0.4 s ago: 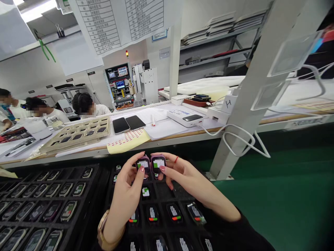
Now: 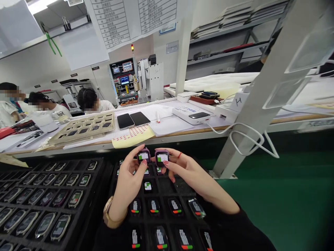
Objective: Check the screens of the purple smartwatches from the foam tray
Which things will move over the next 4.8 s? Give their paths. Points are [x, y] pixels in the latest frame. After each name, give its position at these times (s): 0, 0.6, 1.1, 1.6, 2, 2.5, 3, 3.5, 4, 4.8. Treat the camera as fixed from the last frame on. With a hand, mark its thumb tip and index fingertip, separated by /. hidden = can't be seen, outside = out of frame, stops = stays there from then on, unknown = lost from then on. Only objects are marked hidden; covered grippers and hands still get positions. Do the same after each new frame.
purple smartwatch: [144, 156] [128, 154] [129, 136] [130, 135] [130, 135] [129, 140] [135, 138] [124, 127] [123, 124] [134, 129]
purple smartwatch: [162, 158] [164, 160] [173, 159] [173, 161] [174, 161] [175, 159] [177, 171] [182, 187] stops
left hand: [146, 160]/[144, 146] [137, 158]/[128, 142] [139, 140]/[131, 125] [140, 139]/[131, 123] [140, 139]/[131, 123] [140, 144]/[128, 128] [145, 145]/[132, 123] [134, 133]/[120, 111] [134, 131]/[120, 108] [145, 136]/[133, 113]
right hand: [161, 160]/[155, 150] [163, 161]/[157, 151] [171, 159]/[162, 149] [171, 159]/[161, 150] [172, 163]/[161, 149] [174, 157]/[162, 148] [174, 178]/[169, 162] [177, 175]/[170, 166] [160, 146]/[151, 137] [162, 149]/[156, 133]

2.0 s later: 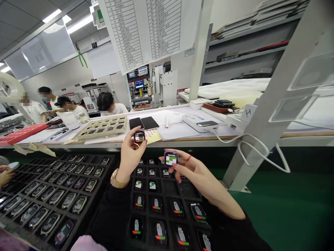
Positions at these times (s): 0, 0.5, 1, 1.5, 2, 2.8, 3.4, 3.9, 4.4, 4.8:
purple smartwatch: [139, 137] [137, 140] [142, 139] [134, 130] [133, 128] [141, 131] [155, 146] [157, 155] stops
purple smartwatch: [171, 159] [172, 157] [179, 172] [183, 188] stops
clear screen protector film: hidden hidden hidden hidden hidden hidden hidden hidden [161, 154] [171, 148]
left hand: [146, 140]/[140, 127] [146, 144]/[138, 130] [150, 145]/[141, 127] [141, 135]/[132, 117] [141, 133]/[132, 115] [149, 137]/[142, 119] [162, 158]/[153, 135] [162, 170]/[157, 147] [165, 168]/[160, 145] [159, 162]/[158, 144]
right hand: [170, 161]/[164, 150] [172, 156]/[165, 149] [176, 178]/[174, 164] [180, 176]/[175, 168] [161, 146]/[154, 138] [162, 149]/[159, 136] [166, 158]/[165, 148] [165, 160]/[161, 161] [166, 160]/[162, 164] [182, 152]/[180, 156]

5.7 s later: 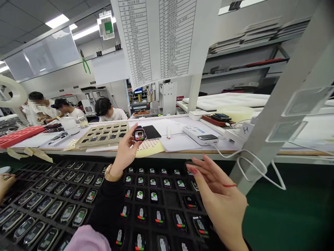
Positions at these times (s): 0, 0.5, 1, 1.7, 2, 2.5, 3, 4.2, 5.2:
purple smartwatch: [139, 135] [142, 136] [149, 140] [173, 174] [172, 174] [170, 174] [166, 176] [160, 174] [160, 176]
clear screen protector film: [190, 167] [184, 168] [182, 167] [174, 174] [173, 174] [170, 174] hidden hidden hidden
left hand: [142, 142]/[137, 124] [144, 143]/[139, 125] [151, 148]/[146, 129] [177, 185]/[172, 160] [176, 185]/[171, 160] [172, 186]/[169, 162] [168, 186]/[162, 162] [160, 182]/[156, 162] [159, 183]/[157, 163]
right hand: [193, 169]/[200, 156] [191, 171]/[190, 167] [189, 170]/[188, 169] [178, 172]/[178, 175] [178, 170]/[177, 174] [175, 172]/[174, 175] [171, 169]/[163, 170] [161, 178]/[156, 165] [159, 180]/[155, 167]

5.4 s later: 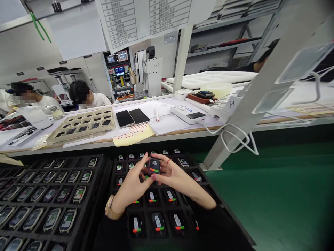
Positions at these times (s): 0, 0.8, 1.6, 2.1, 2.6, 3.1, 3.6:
purple smartwatch: [154, 166] [163, 178] stops
purple smartwatch: hidden [132, 180] [135, 181] [133, 167] [141, 161] stops
purple smartwatch: hidden [146, 179] [147, 181] [148, 167] [155, 158] stops
left hand: [152, 177]/[147, 153] [135, 179]/[133, 172] [139, 183]/[138, 177] [138, 173]/[133, 158] [135, 157]/[139, 154] [141, 160]/[143, 154] [139, 161]/[141, 155]
right hand: [153, 174]/[151, 156] [164, 172]/[160, 171] [143, 177]/[144, 176] [147, 159]/[147, 164] [154, 153]/[149, 151] [152, 158]/[148, 153] [152, 159]/[148, 153]

